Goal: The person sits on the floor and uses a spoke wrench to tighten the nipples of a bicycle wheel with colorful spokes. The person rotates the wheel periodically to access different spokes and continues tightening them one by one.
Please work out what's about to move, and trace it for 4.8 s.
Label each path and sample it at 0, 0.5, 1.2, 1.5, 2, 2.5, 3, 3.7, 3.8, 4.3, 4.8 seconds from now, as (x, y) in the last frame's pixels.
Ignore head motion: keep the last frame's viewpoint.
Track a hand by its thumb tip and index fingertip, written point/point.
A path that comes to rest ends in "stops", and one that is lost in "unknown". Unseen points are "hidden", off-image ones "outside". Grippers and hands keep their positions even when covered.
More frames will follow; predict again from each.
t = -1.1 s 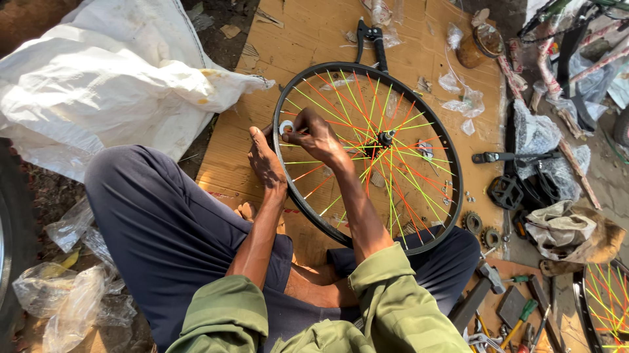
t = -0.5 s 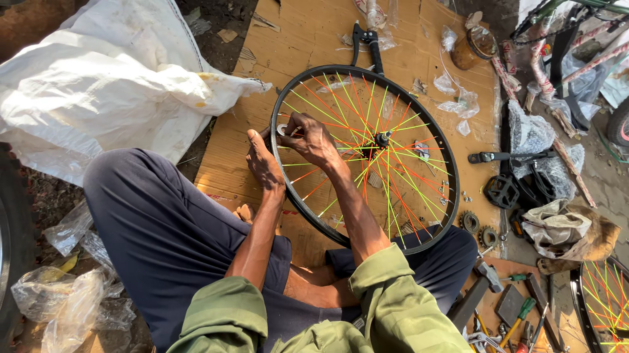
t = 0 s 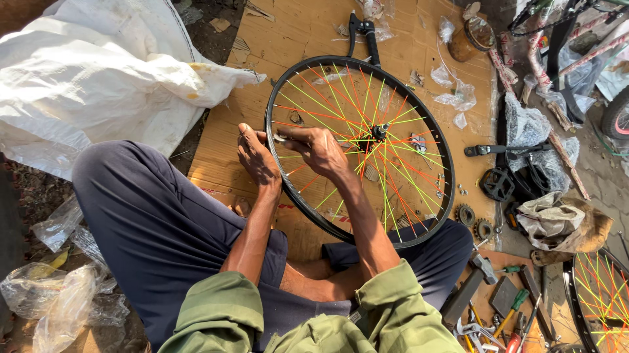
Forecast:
small round silver spoke wrench: (280, 138) (278, 136) (278, 102) (280, 103) (279, 104) (282, 103) (279, 106) (279, 104) (277, 105) (281, 124) (276, 119)
left hand: (239, 125)/(262, 140) (241, 122)/(265, 139) (262, 118)/(267, 113) (260, 121)/(268, 121) (257, 122)/(271, 123) (260, 119)/(268, 116) (259, 120)/(267, 117) (259, 121)/(268, 119) stops
right hand: (286, 148)/(283, 130) (280, 144)/(277, 125) (277, 106)/(280, 107) (281, 108)/(284, 102) (276, 102)/(287, 104) (278, 114)/(279, 101) (280, 95)/(281, 102) (283, 92)/(284, 102) (279, 96)/(281, 96) (283, 124)/(282, 117) (273, 126)/(277, 124)

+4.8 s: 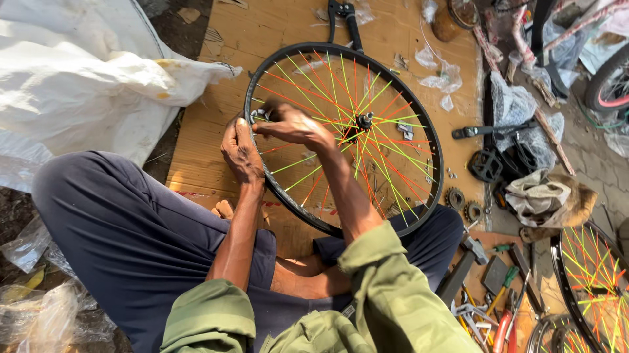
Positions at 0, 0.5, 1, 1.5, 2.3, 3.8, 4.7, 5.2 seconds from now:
small round silver spoke wrench: (258, 116) (258, 116) (256, 115) (259, 115) (257, 114) (276, 123) (267, 135) (280, 132)
left hand: (239, 122)/(251, 120) (237, 120)/(244, 115) (237, 119)/(246, 113) (238, 119)/(245, 115) (236, 120)/(247, 118) (239, 120)/(250, 121) (73, 308)/(75, 306) outside/(174, 344)
right hand: (255, 124)/(260, 121) (259, 119)/(262, 115) (257, 118)/(261, 111) (259, 121)/(262, 113) (252, 122)/(258, 123) (272, 132)/(275, 116) (272, 139)/(277, 133) (276, 142)/(274, 129)

